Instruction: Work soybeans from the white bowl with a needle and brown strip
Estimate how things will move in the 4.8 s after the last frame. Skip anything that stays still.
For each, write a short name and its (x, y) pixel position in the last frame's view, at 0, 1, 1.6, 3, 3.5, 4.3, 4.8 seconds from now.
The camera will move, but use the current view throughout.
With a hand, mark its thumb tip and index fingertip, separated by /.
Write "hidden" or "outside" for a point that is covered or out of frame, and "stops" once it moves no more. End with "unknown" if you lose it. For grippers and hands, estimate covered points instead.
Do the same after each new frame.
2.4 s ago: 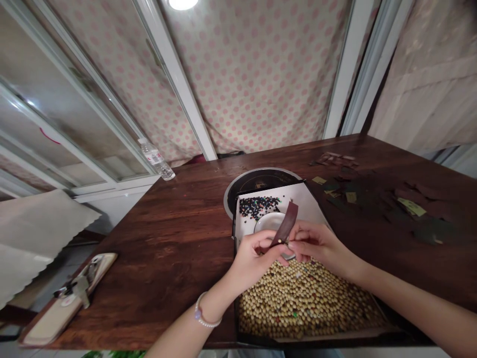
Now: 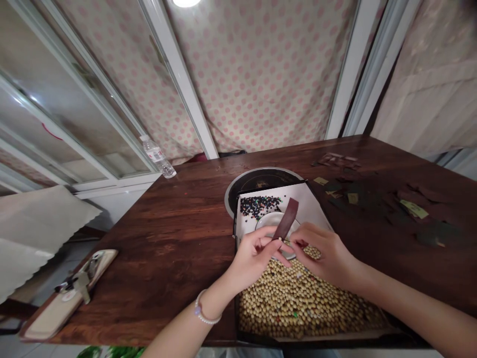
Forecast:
needle tool: (288, 241) (292, 234) (288, 239) (293, 230) (292, 233) (290, 238) (290, 238)
soybean: (279, 239) (282, 234) (279, 238) (284, 226) (282, 231) (280, 237) hidden

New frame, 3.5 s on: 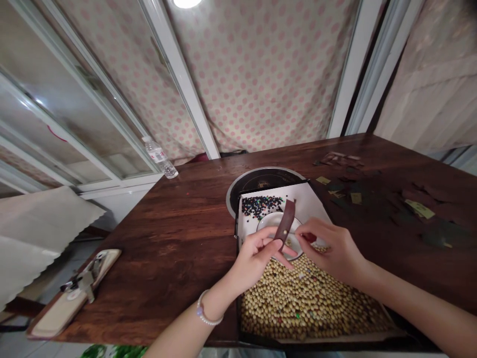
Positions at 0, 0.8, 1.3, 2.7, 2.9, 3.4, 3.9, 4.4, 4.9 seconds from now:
needle tool: (294, 234) (292, 238) (292, 238) (290, 241) (291, 240) (291, 241) (290, 242) (290, 241) (292, 238)
soybean: (284, 232) (282, 237) hidden (282, 239) (282, 237) (282, 239) (280, 241) (280, 239) (284, 236)

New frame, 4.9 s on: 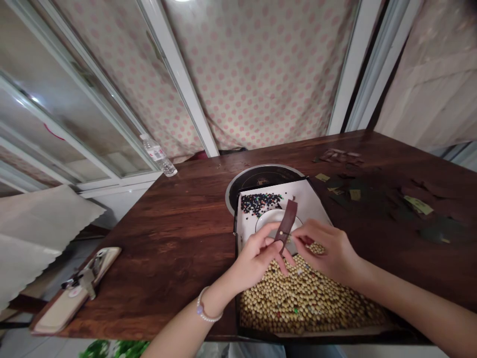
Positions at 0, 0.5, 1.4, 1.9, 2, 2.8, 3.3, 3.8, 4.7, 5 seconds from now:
needle tool: (290, 235) (292, 233) (292, 228) (291, 229) (294, 228) (295, 225) (295, 225) (290, 230) (295, 226) (296, 225)
soybean: (282, 233) (284, 230) (284, 225) (283, 227) (286, 226) (286, 223) (287, 223) (281, 230) (285, 229) (286, 227)
right hand: (301, 237)/(298, 243) (301, 236)/(300, 241) (300, 234)/(297, 239) (300, 234)/(295, 237) (300, 234)/(295, 237) (303, 234)/(298, 238) (303, 233)/(298, 235) (294, 231)/(292, 236) (299, 229)/(298, 232) (301, 230)/(299, 233)

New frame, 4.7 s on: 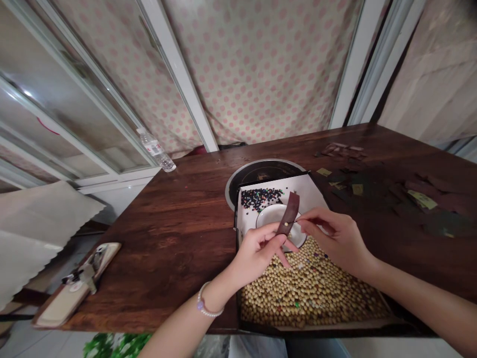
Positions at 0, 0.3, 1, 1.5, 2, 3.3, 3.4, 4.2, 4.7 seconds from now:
brown strip: (289, 215) (289, 215) (287, 220) (290, 220) (292, 220) (291, 224) (292, 223) stops
soybean: (286, 224) (287, 222) (287, 221) (285, 227) (285, 227) (292, 213) (287, 225) stops
left hand: (288, 237)/(296, 226) (288, 237)/(297, 229) (291, 239)/(300, 231) (292, 240)/(301, 230) stops
right hand: (300, 224)/(299, 227) (303, 226)/(300, 228) (304, 231)/(298, 232) (303, 233)/(298, 237) (304, 233)/(298, 238) (306, 227)/(302, 230) (304, 230)/(300, 234) (303, 234)/(299, 237) (301, 237)/(296, 240)

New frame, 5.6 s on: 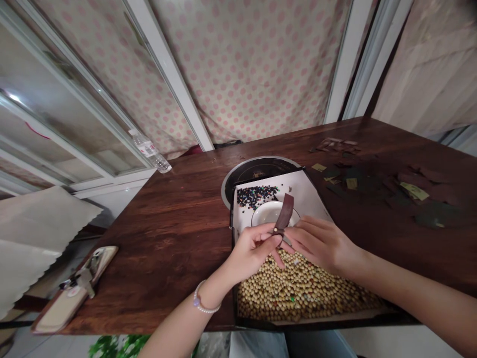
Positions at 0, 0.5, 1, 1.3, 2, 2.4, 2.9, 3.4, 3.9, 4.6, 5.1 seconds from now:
brown strip: (284, 216) (283, 217) (282, 214) (282, 213) (282, 216) (286, 213) (290, 215) (293, 219) (293, 223) (291, 217) (289, 216)
needle tool: (284, 232) (283, 233) (285, 230) (285, 226) (287, 221) (284, 231) (288, 224) (286, 232) (284, 238) (286, 235) (287, 235)
soybean: (276, 230) (275, 233) (276, 229) (278, 223) (279, 219) (276, 230) (280, 225) (278, 232) stops
left hand: (286, 238)/(296, 232) (286, 238)/(296, 233) (285, 236)/(293, 230) (284, 235)/(288, 221) (283, 235)/(288, 225) (283, 235)/(289, 227) (285, 239)/(292, 232) (287, 241)/(297, 243) (284, 242)/(298, 241) (282, 239)/(292, 243) (279, 238)/(287, 248)
right hand: (293, 237)/(290, 241) (292, 239)/(289, 243) (293, 237)/(290, 241) (294, 234)/(290, 239) (295, 233)/(290, 237) (291, 240)/(288, 242) (298, 235)/(290, 230) (300, 242)/(290, 236) (300, 242)/(286, 241) (302, 239)/(289, 240) (301, 236)/(292, 240)

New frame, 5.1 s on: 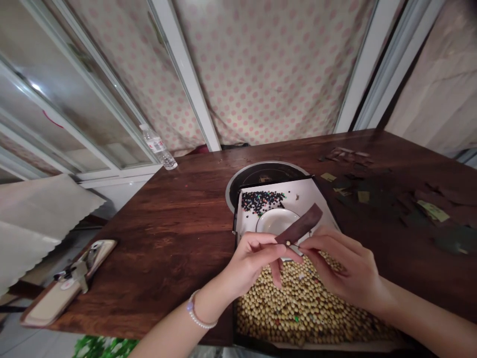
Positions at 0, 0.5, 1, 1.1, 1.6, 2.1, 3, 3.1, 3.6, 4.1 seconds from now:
brown strip: (300, 226) (299, 224) (298, 222) (293, 223) (299, 223) (282, 215) (288, 221) stops
needle tool: (297, 247) (297, 243) (296, 241) (297, 238) (294, 243) (296, 234) (293, 235) (293, 234) (292, 235) (304, 246)
left hand: (288, 250)/(297, 261) (288, 247)/(294, 260) (288, 244)/(301, 249) (288, 243)/(301, 249) (292, 245)/(298, 251) (281, 231)/(281, 248) (285, 238)/(293, 244) (286, 239)/(294, 246) (286, 237)/(296, 250) (281, 229)/(291, 249)
right hand: (312, 249)/(304, 254) (310, 247)/(303, 252) (304, 244)/(302, 250) (303, 243)/(302, 250) (303, 248)/(301, 255) (305, 238)/(304, 246) (305, 238)/(295, 242) (305, 237)/(296, 243) (305, 239)/(297, 247) (312, 248)/(309, 254)

